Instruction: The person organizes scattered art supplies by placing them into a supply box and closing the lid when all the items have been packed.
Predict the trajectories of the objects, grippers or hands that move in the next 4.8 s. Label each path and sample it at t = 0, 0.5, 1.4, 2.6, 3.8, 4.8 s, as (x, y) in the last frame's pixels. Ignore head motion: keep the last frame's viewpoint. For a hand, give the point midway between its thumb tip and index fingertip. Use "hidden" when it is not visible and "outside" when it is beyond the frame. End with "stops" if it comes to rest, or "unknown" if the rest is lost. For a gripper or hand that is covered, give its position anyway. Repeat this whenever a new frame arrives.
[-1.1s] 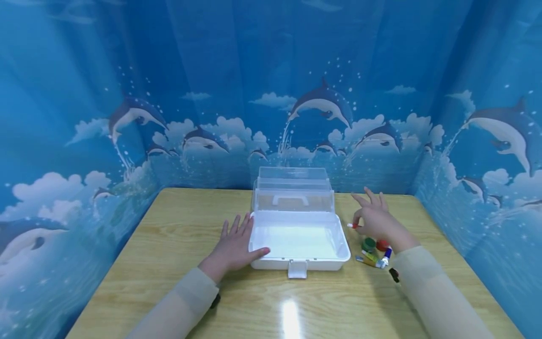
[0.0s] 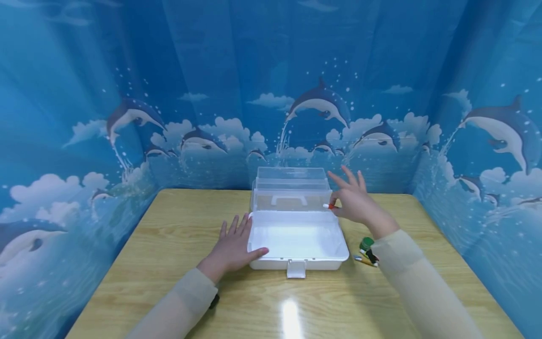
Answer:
orange paint tube: (333, 206) (319, 207) (317, 215) stops
right hand: (332, 212) (319, 213) (317, 220) (322, 218) (350, 229) (358, 257)

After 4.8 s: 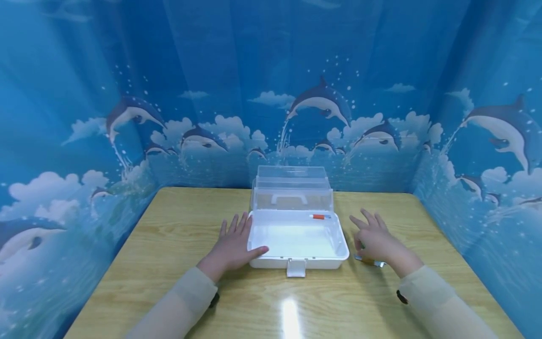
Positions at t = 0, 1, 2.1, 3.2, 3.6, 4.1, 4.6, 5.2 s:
ochre paint tube: (366, 260) (364, 260) (368, 239) (340, 215) (328, 210) (314, 208) (303, 211) (298, 214)
right hand: (358, 256) (368, 263) (370, 241) (342, 220) (329, 215) (315, 213) (302, 215) (298, 219)

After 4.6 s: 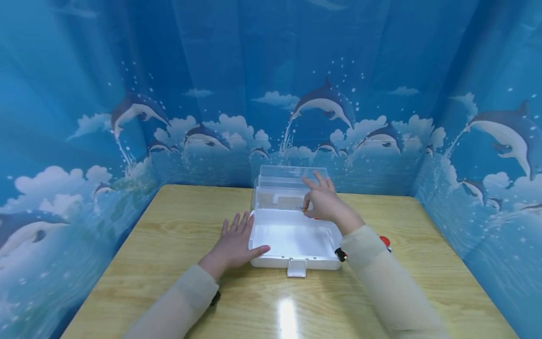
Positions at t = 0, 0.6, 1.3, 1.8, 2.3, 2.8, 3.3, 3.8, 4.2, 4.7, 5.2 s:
ochre paint tube: (305, 211) (300, 214) (299, 217) stops
right hand: (304, 215) (300, 219) (299, 220) (300, 220) (307, 216) (321, 214) (337, 216) (356, 226) (365, 235) (374, 247) (376, 257)

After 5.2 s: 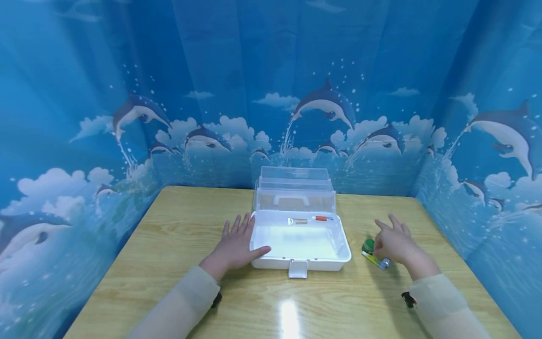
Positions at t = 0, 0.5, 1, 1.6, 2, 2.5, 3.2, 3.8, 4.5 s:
yellow paint tube: (373, 259) (373, 259) (371, 262) (370, 262) (373, 256) (375, 244) (362, 216) (345, 199) (319, 195)
right hand: (377, 258) (375, 262) (371, 266) (371, 268) (373, 261) (376, 246) (360, 219) (343, 202) (316, 197)

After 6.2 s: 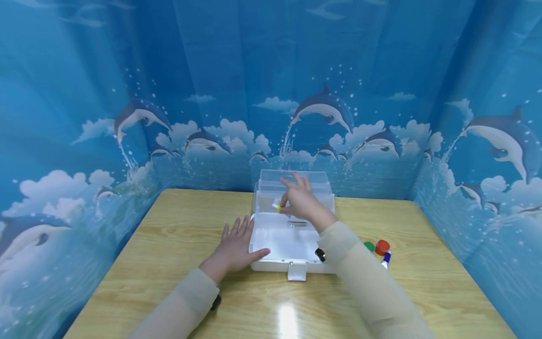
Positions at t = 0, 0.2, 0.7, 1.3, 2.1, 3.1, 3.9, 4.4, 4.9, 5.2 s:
yellow paint tube: (280, 208) (279, 212) (277, 217) stops
right hand: (279, 213) (278, 217) (277, 221) (277, 222) (288, 214) (326, 218) (356, 231) (374, 243) (386, 250) (390, 254)

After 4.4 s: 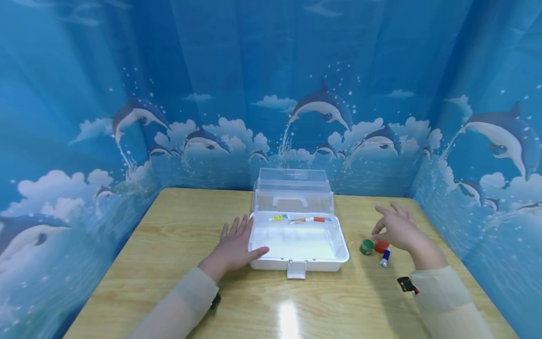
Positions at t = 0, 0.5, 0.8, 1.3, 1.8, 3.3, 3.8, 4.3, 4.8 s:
dark blue paint tube: (386, 256) (386, 256) (386, 256) (386, 256) (386, 260) (398, 251) (389, 233) (368, 219) (340, 203)
right hand: (372, 241) (385, 248) (389, 252) (389, 257) (387, 256) (401, 252) (390, 237) (367, 224) (339, 211)

